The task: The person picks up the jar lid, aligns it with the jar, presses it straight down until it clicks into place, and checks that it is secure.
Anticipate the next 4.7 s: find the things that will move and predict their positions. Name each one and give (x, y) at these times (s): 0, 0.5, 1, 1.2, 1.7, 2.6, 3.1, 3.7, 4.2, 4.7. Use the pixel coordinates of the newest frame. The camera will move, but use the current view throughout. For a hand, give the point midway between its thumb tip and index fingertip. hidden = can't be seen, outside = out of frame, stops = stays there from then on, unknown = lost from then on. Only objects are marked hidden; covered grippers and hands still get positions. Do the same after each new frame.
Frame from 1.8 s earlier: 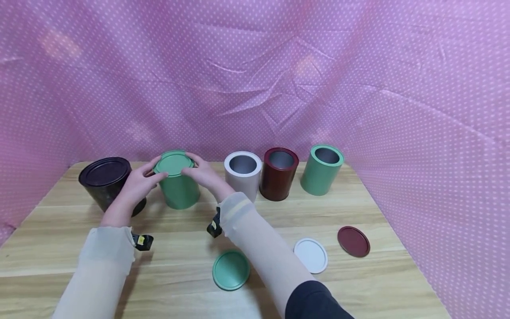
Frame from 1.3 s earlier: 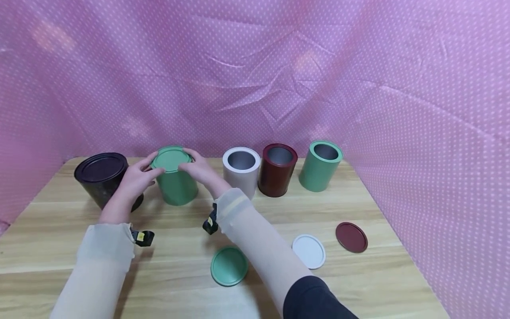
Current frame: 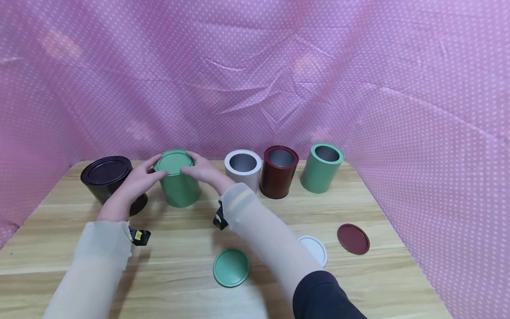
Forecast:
white round lid: (314, 251) (314, 251) (314, 251) (314, 251) (314, 251) (314, 251) (314, 251) (314, 251) (314, 251) (301, 251)
left hand: (162, 160) (159, 155) (182, 169) (195, 177) (234, 197) (284, 224) (292, 238) (296, 247) (293, 251) (292, 253)
right hand: (181, 159) (184, 160) (201, 182) (216, 188) (261, 198) (300, 223) (310, 237) (314, 249) (309, 251) unknown

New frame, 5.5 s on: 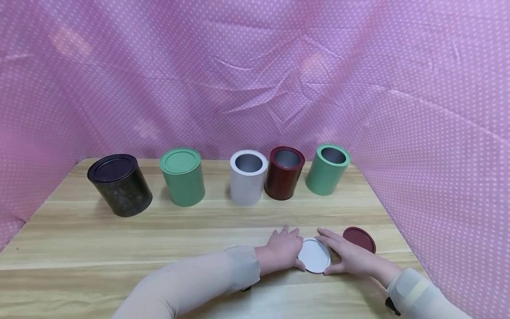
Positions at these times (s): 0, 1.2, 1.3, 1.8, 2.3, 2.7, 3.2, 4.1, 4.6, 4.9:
white round lid: (314, 255) (308, 243) (306, 242) (302, 229) (289, 208) (276, 193) (265, 176) (254, 161) (250, 156) (249, 156)
left hand: (299, 256) (292, 248) (292, 245) (289, 224) (277, 204) (263, 190) (251, 174) (241, 159) (237, 154) (236, 154)

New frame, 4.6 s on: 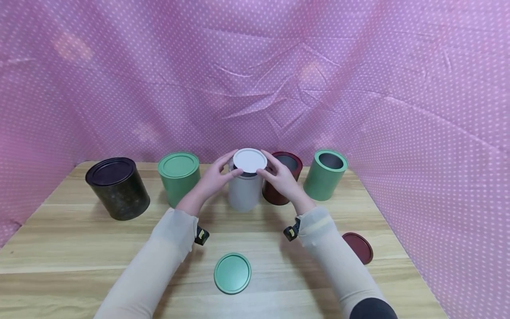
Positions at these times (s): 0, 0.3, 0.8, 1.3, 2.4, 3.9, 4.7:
right hand: (255, 160) (253, 159) (250, 160) (250, 164) stops

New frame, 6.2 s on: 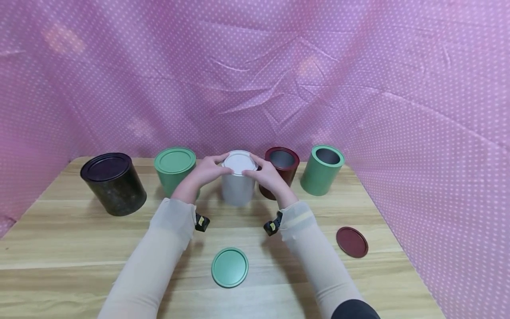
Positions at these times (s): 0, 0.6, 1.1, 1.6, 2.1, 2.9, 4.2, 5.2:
dark red round lid: (352, 242) (352, 242) (352, 242) (352, 242) (352, 242) (352, 242) (341, 246) (343, 248)
left hand: (228, 160) (230, 163) (239, 159) (280, 173) (316, 202) (342, 220) (336, 247) (335, 250)
right hand: (243, 162) (246, 165) (265, 166) (298, 175) (333, 198) (351, 234) (347, 247) (347, 246)

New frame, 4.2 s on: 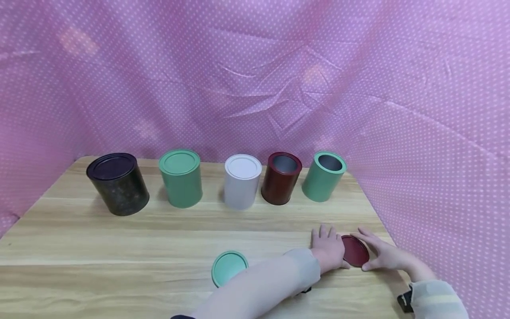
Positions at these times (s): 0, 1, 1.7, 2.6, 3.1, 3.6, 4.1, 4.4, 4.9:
dark red round lid: (355, 251) (358, 253) (355, 247) (349, 226) (329, 212) (308, 191) (297, 174) (297, 166) (294, 160)
left hand: (342, 250) (342, 253) (341, 251) (333, 219) (314, 207) (301, 192) (290, 176) (287, 168) (284, 159)
right hand: (353, 251) (353, 249) (354, 246) (344, 222) (326, 211) (315, 195) (307, 178) (305, 168) (301, 159)

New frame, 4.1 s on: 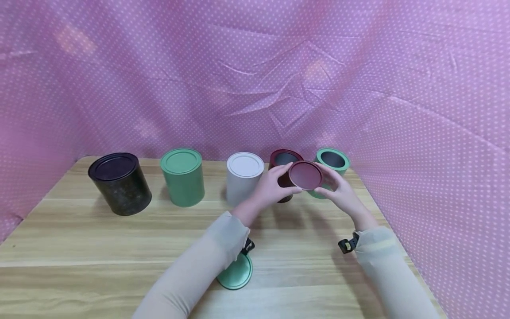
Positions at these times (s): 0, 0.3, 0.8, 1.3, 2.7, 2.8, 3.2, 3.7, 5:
dark red round lid: (305, 175) (303, 166) (298, 159) (295, 159) (294, 162) stops
left hand: (294, 175) (290, 167) (287, 158) (284, 158) (284, 161) stops
right hand: (311, 176) (309, 167) (305, 157) (302, 156) (300, 162) stops

